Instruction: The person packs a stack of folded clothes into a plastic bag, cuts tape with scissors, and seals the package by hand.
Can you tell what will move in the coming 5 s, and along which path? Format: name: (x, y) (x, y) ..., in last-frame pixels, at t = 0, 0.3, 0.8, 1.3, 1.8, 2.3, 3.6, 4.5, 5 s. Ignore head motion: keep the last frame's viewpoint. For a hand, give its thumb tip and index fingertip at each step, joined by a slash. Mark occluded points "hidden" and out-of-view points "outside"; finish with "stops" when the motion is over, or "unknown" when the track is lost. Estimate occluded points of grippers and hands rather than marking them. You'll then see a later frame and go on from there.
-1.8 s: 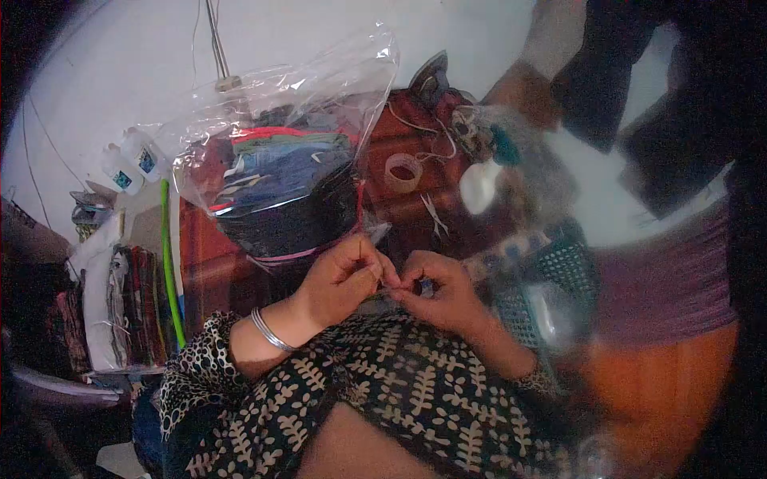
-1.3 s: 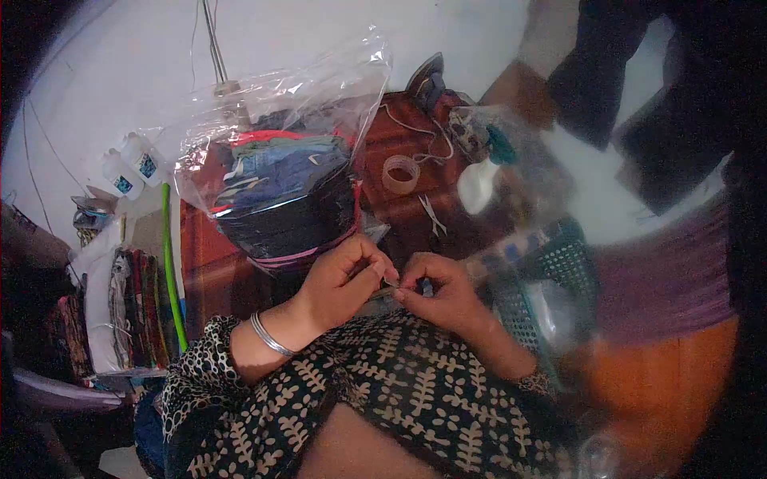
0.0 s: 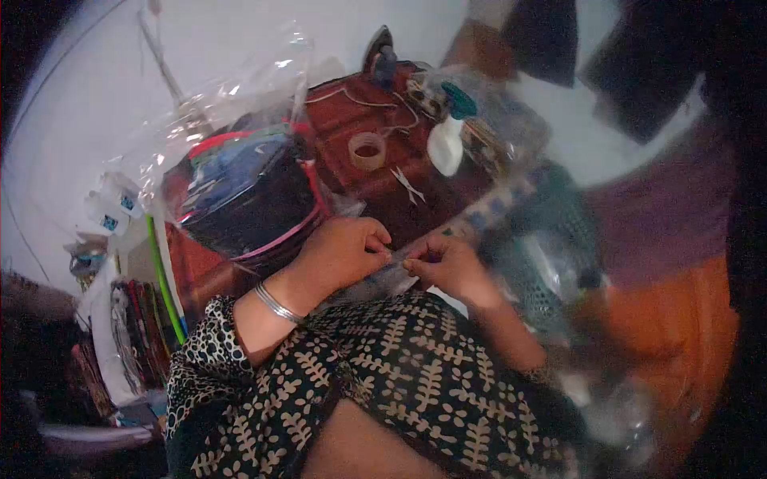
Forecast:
clear plastic bag of folded clothes: (246, 192) (246, 192) (246, 192) (246, 192) (246, 192) (255, 202) (244, 213) (245, 225) (245, 226)
black-handled scissors: (410, 189) (410, 189) (410, 189) (410, 189) (424, 187) (439, 187) (302, 59) (282, 60) (268, 61)
small clear plastic scrap: (398, 259) (421, 281) (436, 237) hidden hidden hidden hidden hidden hidden
left hand: (385, 258)/(383, 241) (378, 280)/(380, 266) (374, 285)/(375, 271) (366, 290)/(371, 272) (277, 316)/(277, 285) (244, 63)/(229, 28) (278, 59)/(274, 51) (290, 63)/(287, 55) (287, 65)/(286, 56)
right hand: (407, 265)/(412, 262) (428, 282)/(432, 284) (434, 227)/(434, 230) (440, 234)/(443, 245) (430, 205)/(444, 192) (473, 194)/(480, 179) (401, 87)/(388, 70) (382, 97)/(367, 73) (357, 103)/(344, 78)

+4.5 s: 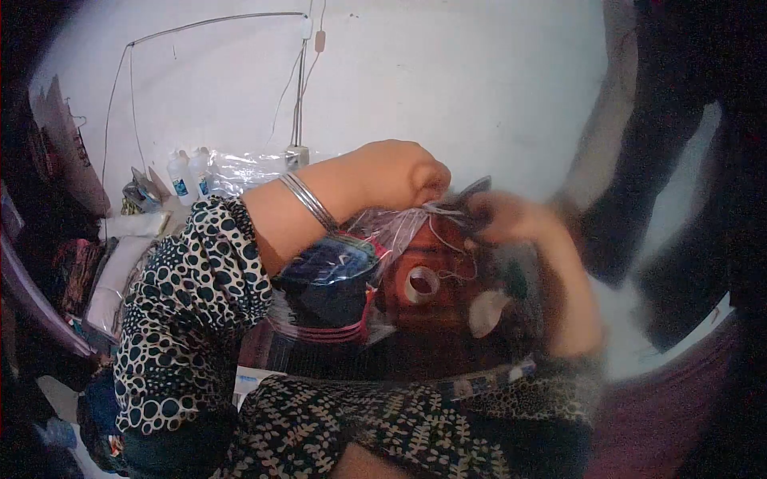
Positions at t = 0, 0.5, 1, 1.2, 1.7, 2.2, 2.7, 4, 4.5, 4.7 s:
black-handled scissors: (448, 212) (442, 208) (435, 214) (437, 222) (437, 216) (440, 218) (428, 218) (408, 226) (391, 225) (382, 225)
left hand: (436, 196)/(435, 188) (433, 197)/(434, 188) (415, 196)/(413, 187) (395, 194)/(394, 185) (403, 194)/(385, 172) (401, 198)/(393, 189) (399, 203)/(398, 194) (352, 208)/(350, 201) (356, 210)/(355, 204) (354, 211)/(355, 206)
right hand: (474, 243)/(469, 218) (458, 241)/(454, 215) (463, 239)/(467, 222) (465, 245)/(469, 227) (458, 247)/(469, 228) (452, 248)/(457, 218) (442, 242)/(439, 215) (427, 247)/(422, 226) (408, 249)/(411, 224) (394, 250)/(398, 226)

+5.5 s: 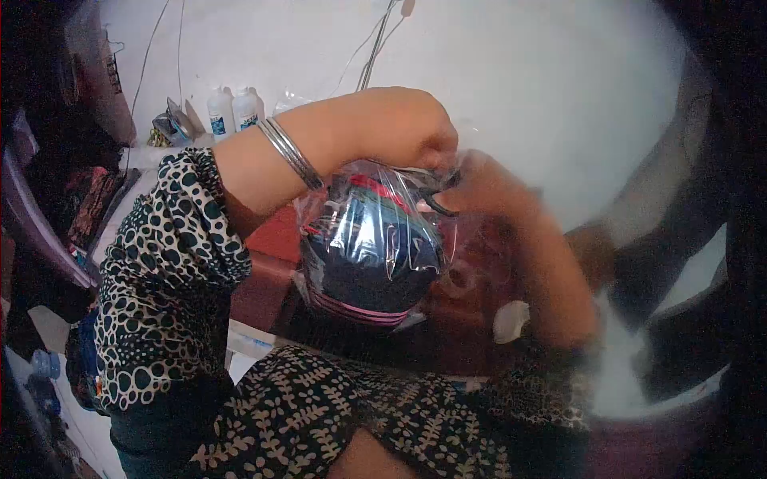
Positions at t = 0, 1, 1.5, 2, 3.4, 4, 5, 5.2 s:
clear plastic bag of folded clothes: (369, 243) (382, 240) (384, 241) (388, 239) (395, 228) stops
black-handled scissors: (419, 180) (379, 144) (385, 141) (353, 131) (475, 308) stops
long clear plastic strip: hidden (474, 130) (491, 134) (531, 136) (263, 273) (193, 269) (232, 258) (242, 242)
left hand: (438, 162)/(437, 152) (475, 136)/(465, 130) (496, 127)/(485, 122) (536, 121)/(538, 119) (258, 263)/(263, 251) (193, 259)/(200, 245) (195, 240)/(208, 252) (189, 209)/(206, 232)
right hand: (432, 203)/(426, 181) (385, 178)/(385, 162) (389, 163)/(382, 154) (385, 149)/(386, 134) unknown

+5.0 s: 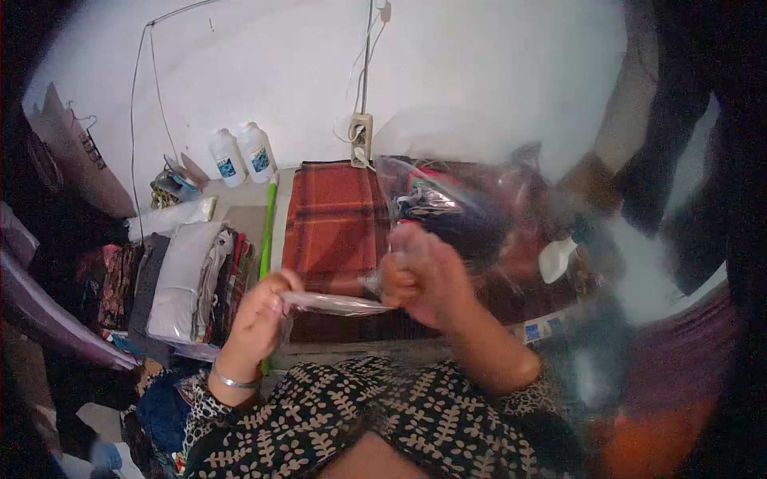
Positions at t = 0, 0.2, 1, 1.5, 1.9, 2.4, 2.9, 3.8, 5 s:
clear plastic bag of folded clothes: (449, 216) (449, 216) (449, 216) (449, 216) (449, 216) (449, 216) (449, 216) (499, 225) (556, 225)
long clear plastic strip: (333, 304) (336, 285) (352, 271) (361, 290) (378, 304) (398, 306) (643, 319) hidden hidden
left hand: (280, 297)/(290, 305) (268, 266)/(293, 286) (350, 296)/(321, 241) (356, 276)/(333, 228) (377, 272)/(377, 246) (384, 292)/(394, 285) (482, 332)/(492, 313) (554, 242)/(558, 210) (620, 273)/(619, 213)
right hand: (434, 231)/(403, 241) (348, 251)/(320, 263) (357, 265)/(346, 263) (372, 306)/(376, 287) (391, 302)/(394, 281) (440, 321)/(443, 301) (651, 338)/(653, 333) (575, 263)/(579, 225) (593, 114)/(583, 89)

